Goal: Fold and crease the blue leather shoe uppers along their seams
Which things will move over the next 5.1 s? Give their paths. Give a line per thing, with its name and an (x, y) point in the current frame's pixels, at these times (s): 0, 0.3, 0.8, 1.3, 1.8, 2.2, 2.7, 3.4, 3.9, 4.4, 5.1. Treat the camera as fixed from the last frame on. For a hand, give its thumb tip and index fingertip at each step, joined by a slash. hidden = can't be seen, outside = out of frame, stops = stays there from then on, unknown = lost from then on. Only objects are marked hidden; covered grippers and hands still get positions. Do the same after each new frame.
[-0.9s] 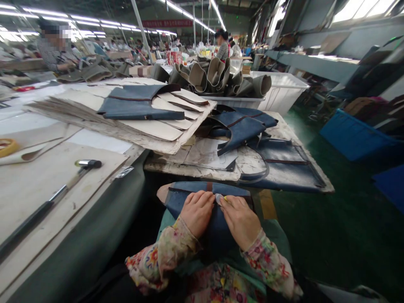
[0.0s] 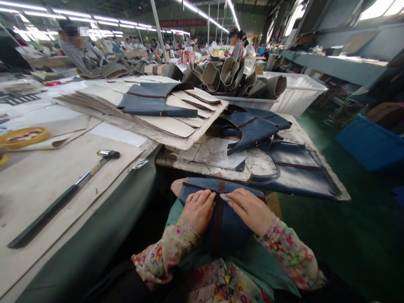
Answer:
hammer with black grip: (77, 186) (77, 186) (77, 186) (77, 186) (77, 186) (77, 186) (77, 186) (77, 186) (66, 194) (118, 192) (167, 208)
small creasing tool with gray tip: (225, 198) (226, 197) (226, 197) (225, 191) (256, 200) (222, 190) (200, 187) (209, 192) (236, 201) (238, 207) (240, 209)
left hand: (213, 203)/(216, 194) (215, 202)/(220, 195) (219, 199)/(221, 197) (219, 201)/(222, 195) (210, 199)/(214, 192) (205, 200)/(209, 191) (191, 197)/(196, 187) (186, 196)/(187, 185) (96, 189)/(90, 180) (124, 197)/(124, 205) (167, 217)/(168, 224)
right hand: (231, 202)/(225, 198) (231, 201)/(226, 198) (231, 203)/(226, 199) (229, 198)/(226, 189) (260, 208)/(255, 197) (229, 199)/(222, 192) (204, 193)/(200, 189) (215, 197)/(209, 192) (241, 215)/(236, 201) (243, 221)/(239, 207) (246, 223)/(241, 209)

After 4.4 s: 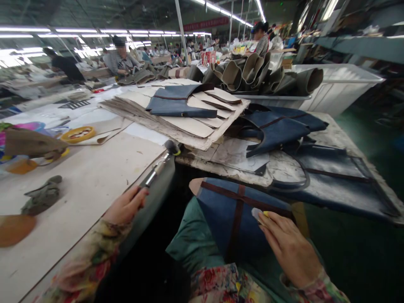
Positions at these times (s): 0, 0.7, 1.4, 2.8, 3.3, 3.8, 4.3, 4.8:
hammer with black grip: (145, 185) (185, 205) (201, 214) (203, 213) (169, 195) (141, 188) (107, 178) (107, 178)
small creasing tool with gray tip: (258, 215) (260, 217) (265, 219) (269, 221) (270, 220) (238, 212) (229, 209) (252, 217)
left hand: (150, 190)/(149, 197) (186, 213)/(186, 220) (197, 217)/(196, 222) (199, 218)/(197, 225) (172, 207)/(172, 207) unknown
right hand: (264, 230)/(259, 214) (267, 233)/(262, 217) (271, 236)/(266, 220) (274, 237)/(269, 221) (270, 236)/(271, 215) (248, 217)/(241, 203) (236, 212)/(233, 198) (263, 220)/(256, 207)

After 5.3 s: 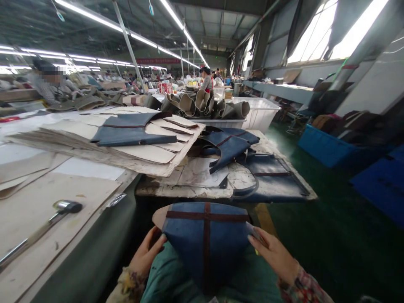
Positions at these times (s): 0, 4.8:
blue leather shoe upper with brown strips: (273, 177) (160, 159)
small creasing tool with gray tip: (252, 230) (232, 121)
left hand: (163, 233)/(160, 226) (74, 192)/(83, 183)
right hand: (251, 237)/(245, 232) (207, 138)/(214, 147)

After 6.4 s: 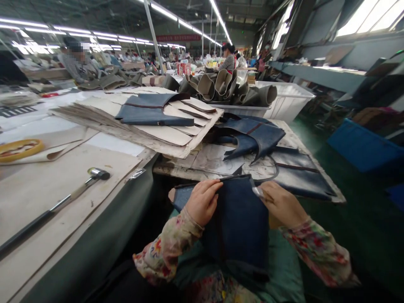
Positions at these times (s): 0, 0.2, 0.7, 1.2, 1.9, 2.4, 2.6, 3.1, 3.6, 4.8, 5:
blue leather shoe upper with brown strips: (230, 221) (226, 219) (217, 213) (217, 210) (216, 209) (219, 213) (219, 215) (217, 216) (219, 215) (214, 215) (213, 215)
small creasing tool with gray tip: (258, 192) (269, 226) (272, 244) (289, 232) (260, 214) (228, 205) (229, 206) (225, 207) (224, 207) (212, 202) (205, 200)
left hand: (216, 195)/(224, 185) (226, 205)/(236, 195) (239, 220)/(247, 213) (258, 226)/(263, 216) (246, 221)/(251, 212) (217, 213)/(223, 203) (210, 218)/(217, 205) (206, 219)/(212, 207) (213, 211)/(218, 206) (202, 212)/(208, 201) (197, 210)/(203, 199)
right hand: (263, 197)/(256, 193) (275, 228)/(264, 219) (280, 247)/(265, 229) (283, 236)/(280, 217) (266, 226)/(259, 214) (234, 215)/(228, 205) (233, 216)/(228, 205) (231, 213)/(225, 207) (229, 212)/(222, 206) (218, 207)/(212, 202) (210, 206)/(205, 201)

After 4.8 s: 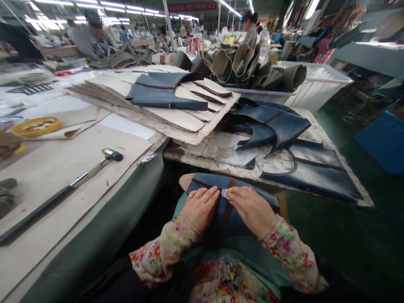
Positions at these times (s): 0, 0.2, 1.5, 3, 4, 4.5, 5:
hammer with black grip: (71, 185) (71, 185) (60, 192) (205, 211) (239, 216) (249, 223) (218, 215)
small creasing tool with gray tip: (226, 194) (218, 191) (255, 213) (265, 211) (278, 220) stops
left hand: (214, 203)/(221, 192) (209, 200)/(215, 190) (119, 178)/(117, 172) (204, 215)/(202, 221) (233, 218)/(224, 227) (244, 225)/(234, 231) (215, 222)/(210, 229)
right hand: (232, 200)/(226, 193) (223, 198)/(217, 192) (263, 234)/(254, 216) (271, 225)/(266, 210) (283, 235)/(277, 218) (286, 240)/(281, 223) (285, 243)/(280, 223)

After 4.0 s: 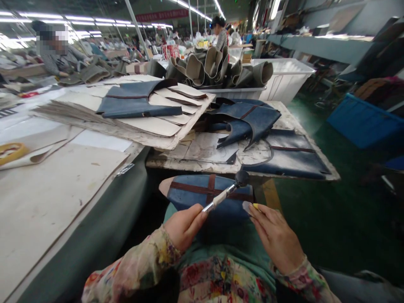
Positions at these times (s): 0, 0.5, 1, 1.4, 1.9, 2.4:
hammer with black grip: (205, 210) (216, 215) (183, 213) (164, 220) (47, 199) (26, 215)
small creasing tool with gray tip: (249, 207) (251, 212) (249, 210) (246, 209) (269, 211) (256, 188)
left hand: (205, 214)/(199, 224) (217, 218)/(210, 225) (187, 220)/(186, 228) (169, 224)/(171, 232) (64, 204)/(63, 208) (143, 203)/(145, 187)
right hand: (253, 220)/(248, 206) (256, 225)/(251, 210) (255, 227)/(251, 209) (251, 224)/(247, 207) (261, 219)/(262, 204) (244, 190)/(249, 197)

